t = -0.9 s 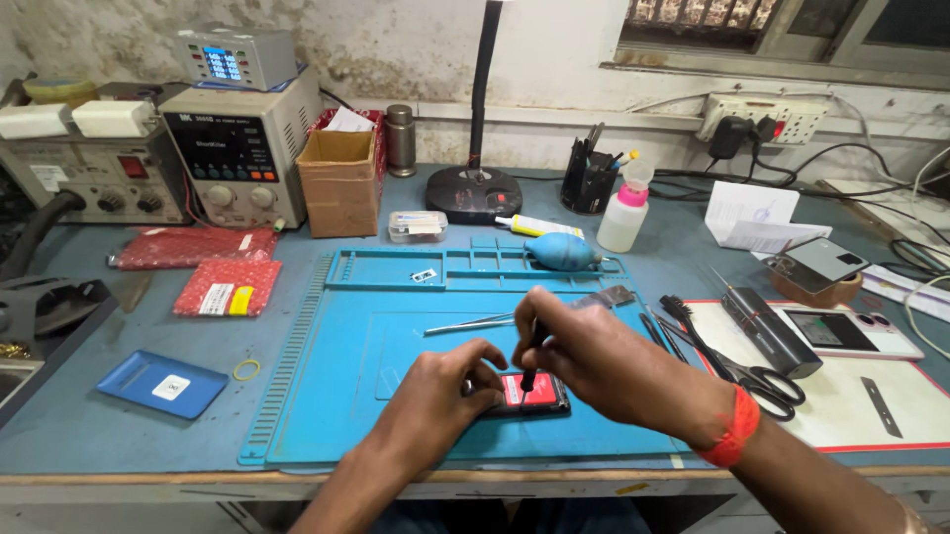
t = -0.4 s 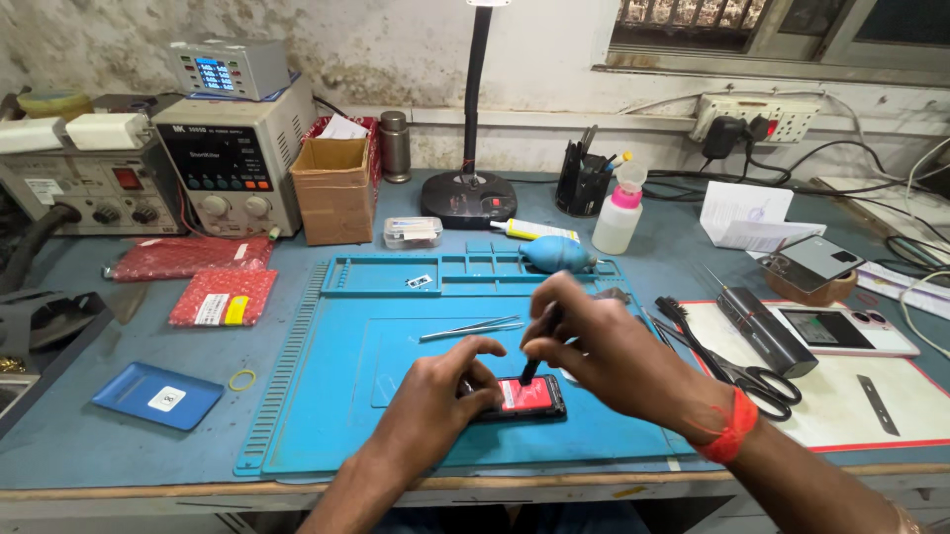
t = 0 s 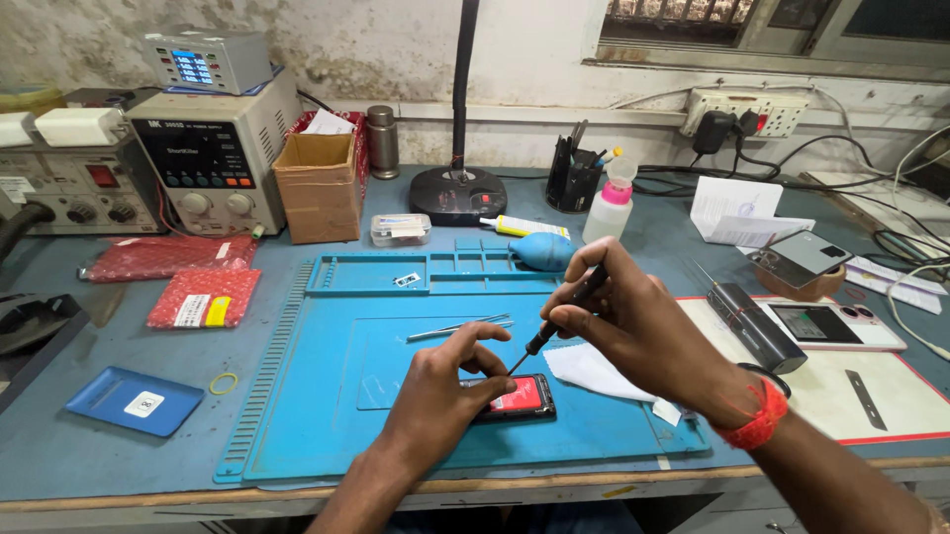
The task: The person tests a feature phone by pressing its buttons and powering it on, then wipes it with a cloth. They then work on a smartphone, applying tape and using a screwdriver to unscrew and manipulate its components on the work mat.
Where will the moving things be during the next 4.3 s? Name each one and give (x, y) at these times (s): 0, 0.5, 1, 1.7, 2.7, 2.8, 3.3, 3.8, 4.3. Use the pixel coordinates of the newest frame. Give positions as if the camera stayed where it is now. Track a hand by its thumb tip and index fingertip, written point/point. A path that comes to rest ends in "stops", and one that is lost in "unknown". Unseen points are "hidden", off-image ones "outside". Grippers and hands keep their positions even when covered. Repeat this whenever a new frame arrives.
black precision screwdriver: (555, 322) (583, 303) (569, 311) (559, 314) (546, 320) stops
left hand: (512, 388)/(509, 341) (540, 374)/(536, 328) (532, 379)/(544, 327) (524, 382)/(542, 324) (426, 394)/(426, 381) (424, 385)/(431, 373) (432, 415)/(447, 387) (480, 409)/(480, 392) (494, 404)/(483, 398)
right hand: (558, 312)/(574, 281) (583, 300)/(596, 269) (563, 311)/(573, 281) (553, 313)/(559, 283) (536, 315)/(539, 295) (538, 310)/(559, 285) (526, 323)/(524, 303) (533, 327)/(531, 307) (534, 320)/(548, 287)

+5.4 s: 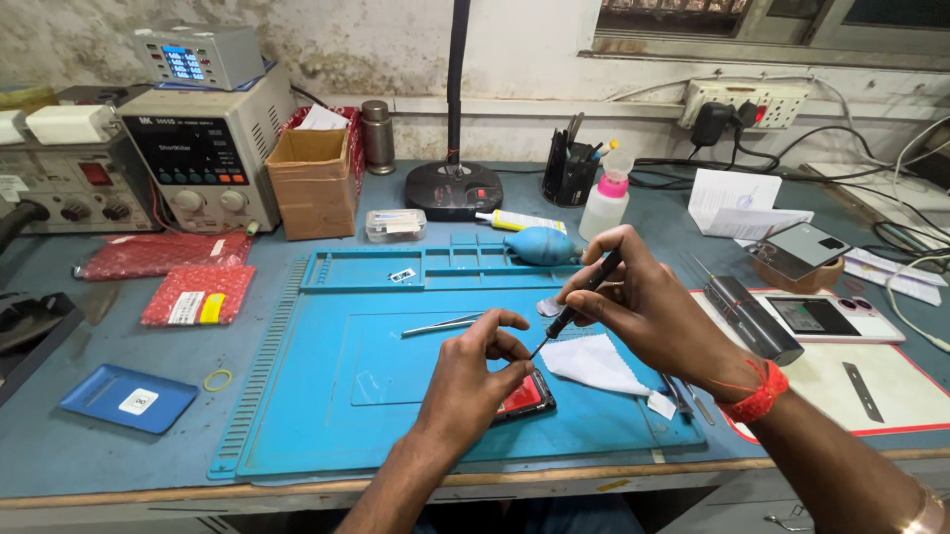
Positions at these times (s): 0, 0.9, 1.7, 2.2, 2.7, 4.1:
black precision screwdriver: (576, 304) (581, 348) (573, 356) (561, 360) (559, 359) (563, 373)
left hand: (529, 368)/(525, 330) (528, 412)/(553, 366) (495, 437)/(496, 356) (471, 434)/(471, 353) (466, 430)/(464, 347) (463, 423)/(461, 366)
right hand: (575, 295)/(591, 265) (577, 356)/(585, 322) (555, 354)/(564, 335) (548, 360)/(556, 343) (549, 359)/(546, 333) (587, 397)/(582, 372)

